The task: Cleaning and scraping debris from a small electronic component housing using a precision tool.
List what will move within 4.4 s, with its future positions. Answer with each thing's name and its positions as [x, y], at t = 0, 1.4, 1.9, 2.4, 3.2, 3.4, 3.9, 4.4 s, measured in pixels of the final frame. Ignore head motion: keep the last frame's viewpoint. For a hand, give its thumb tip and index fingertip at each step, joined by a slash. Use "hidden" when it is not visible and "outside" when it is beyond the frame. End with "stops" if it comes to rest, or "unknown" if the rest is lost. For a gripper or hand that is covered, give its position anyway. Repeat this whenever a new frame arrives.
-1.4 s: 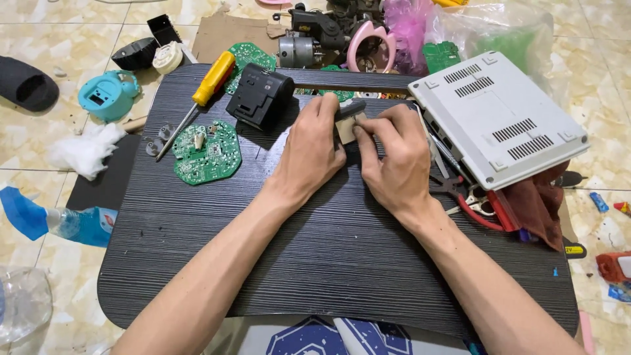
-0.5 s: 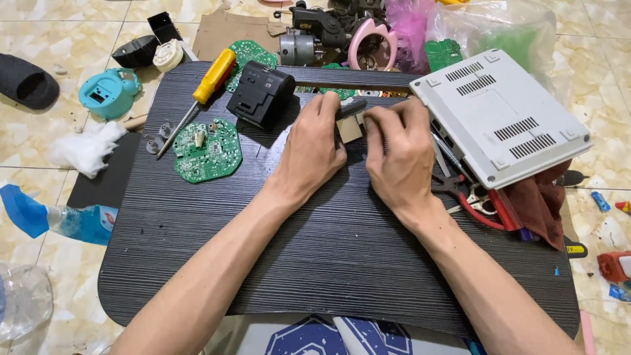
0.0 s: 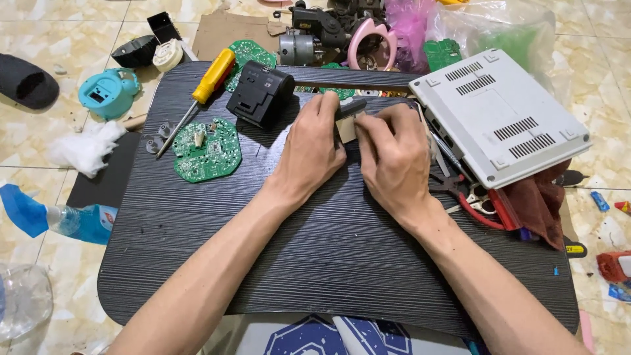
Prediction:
black housing with beige metal block: [346, 124] [348, 125] [346, 124] [346, 125] [348, 124] [348, 125] [332, 130] [331, 125]
small thin scraper blade: hidden [358, 122] hidden hidden [361, 124] [363, 128] [346, 129] hidden
left hand: [325, 135]/[339, 112] [325, 137]/[338, 112] [324, 136]/[337, 112] [325, 136]/[338, 112] [325, 136]/[338, 113] [325, 136]/[338, 113] [305, 130]/[346, 104] [308, 119]/[352, 95]
right hand: [360, 123]/[357, 122] [369, 120]/[366, 122] [363, 121]/[361, 122] [361, 128]/[360, 129] [372, 122]/[367, 125] [375, 122]/[370, 125] [355, 135]/[352, 129] [353, 135]/[346, 131]

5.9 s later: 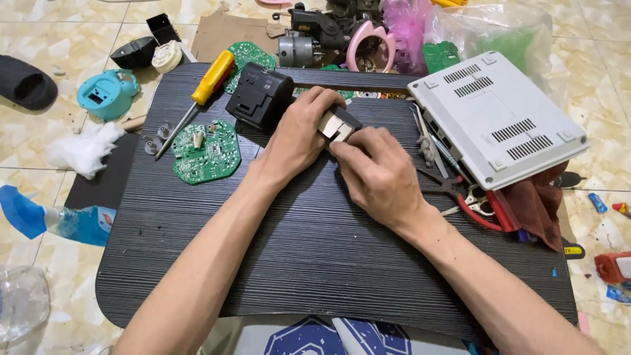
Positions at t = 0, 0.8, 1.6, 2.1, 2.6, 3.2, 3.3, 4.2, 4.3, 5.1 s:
left hand: [315, 123]/[348, 104] [318, 119]/[346, 103] [313, 122]/[343, 103] [314, 121]/[341, 105] [314, 124]/[337, 103] [330, 136]/[338, 98] [348, 148]/[343, 103] [338, 161]/[356, 97] stops
right hand: [341, 150]/[331, 148] [356, 131]/[350, 128] [349, 141]/[341, 136] [356, 136]/[344, 130] [366, 131]/[356, 121] [372, 124]/[364, 116] [373, 123]/[366, 115] [357, 124]/[351, 116] [351, 128]/[346, 123] [350, 127]/[343, 125]

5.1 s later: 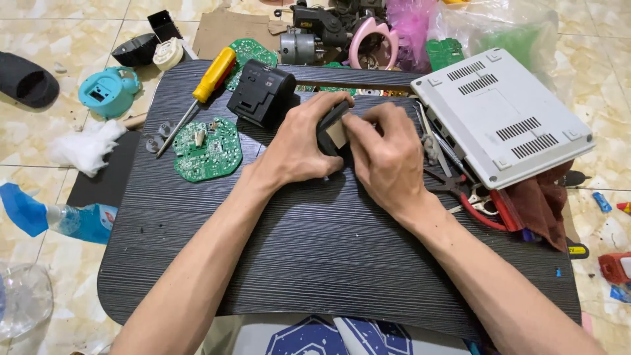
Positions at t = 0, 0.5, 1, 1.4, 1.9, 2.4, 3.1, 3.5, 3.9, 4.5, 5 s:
black housing with beige metal block: [333, 129] [335, 127] [332, 112] [333, 117] [330, 132] [328, 133] [337, 129] stops
small thin scraper blade: hidden hidden [357, 146] [372, 157] stops
small gray cloth wad: [431, 148] [431, 148] [397, 136] [369, 127] [332, 114] [341, 111] [353, 108] [347, 116] [348, 115] [350, 112] [352, 110]
left hand: [336, 159]/[355, 95] [337, 156]/[352, 93] [338, 141]/[340, 80] [338, 146]/[342, 84] [338, 158]/[351, 96] [338, 155]/[349, 95] [340, 158]/[353, 96] [341, 158]/[352, 96] [343, 157]/[353, 95] [340, 159]/[352, 98] [335, 158]/[351, 94]
right hand: [351, 125]/[343, 122] [358, 119]/[350, 118] [357, 159]/[361, 144] [424, 155]/[414, 144] [341, 122]/[333, 117] [335, 119]/[324, 107] [358, 113]/[359, 113] [352, 117]/[356, 119] [352, 116]/[349, 114] [352, 117]/[348, 114] [359, 114]/[355, 108]

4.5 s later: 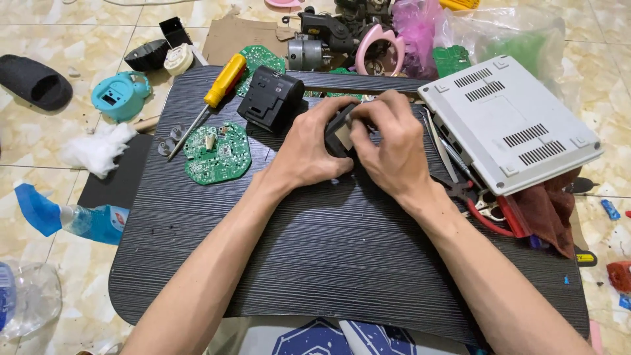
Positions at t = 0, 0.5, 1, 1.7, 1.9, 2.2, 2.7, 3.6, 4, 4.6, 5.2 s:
black housing with beige metal block: [340, 133] [342, 130] [347, 137] [344, 129] [343, 125] [344, 130] [342, 136] [341, 134] [343, 132] [326, 81] [307, 88]
small gray cloth wad: [355, 115] [357, 113] [368, 107] hidden hidden hidden hidden hidden hidden hidden hidden
left hand: [345, 161]/[357, 100] [340, 160]/[356, 96] [339, 166]/[366, 110] [339, 158]/[359, 96] [339, 156]/[353, 82] [342, 160]/[361, 96] [347, 165]/[364, 101] [339, 160]/[365, 98] [343, 163]/[365, 99] [338, 107]/[322, 55] [300, 97]/[297, 60]
right hand: [356, 119]/[353, 117] [364, 116]/[359, 110] [378, 113]/[379, 104] [389, 105]/[383, 98] [372, 144]/[375, 138] [378, 150]/[377, 147] [356, 129]/[356, 120] [357, 127]/[354, 122] [362, 125]/[358, 119] [350, 145]/[341, 146] [309, 197]/[305, 203]

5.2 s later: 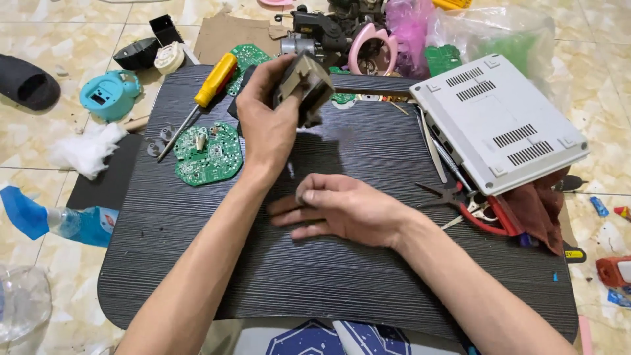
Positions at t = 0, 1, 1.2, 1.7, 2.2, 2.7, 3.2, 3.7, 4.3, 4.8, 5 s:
black housing with beige metal block: [305, 87] [308, 118] [293, 106] [279, 108] [340, 132] [339, 127] [343, 134] [341, 133] [333, 132] stops
left hand: [298, 95]/[295, 58] [290, 126]/[303, 107] [279, 119]/[292, 100] [271, 119]/[276, 94] [324, 142]/[327, 114] [324, 131]/[331, 111] [357, 165]/[348, 115] [354, 165]/[360, 97] [333, 114]/[352, 104] [327, 111]/[348, 105] [324, 112]/[349, 106]
right hand: [306, 195]/[303, 201] [318, 196]/[312, 202] [304, 180]/[299, 184] [325, 166]/[324, 171] [360, 116]/[355, 115] [359, 128]/[353, 119] [369, 129]/[361, 121] [363, 126]/[356, 117] [354, 130]/[347, 123] [352, 135]/[346, 127] [356, 128]/[349, 123]

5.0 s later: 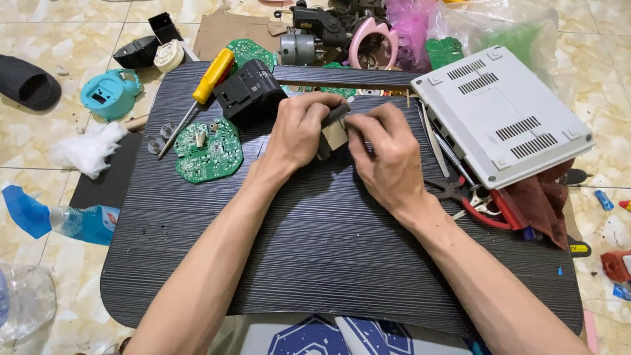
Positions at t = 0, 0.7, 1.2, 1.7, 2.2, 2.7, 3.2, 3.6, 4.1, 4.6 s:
right hand: [354, 125]/[347, 120] [352, 124]/[348, 123] [348, 123]/[346, 120] [345, 130]/[341, 125] [350, 123]/[346, 120] [343, 131]/[338, 126] [351, 120]/[345, 116] [348, 122]/[345, 119] stops

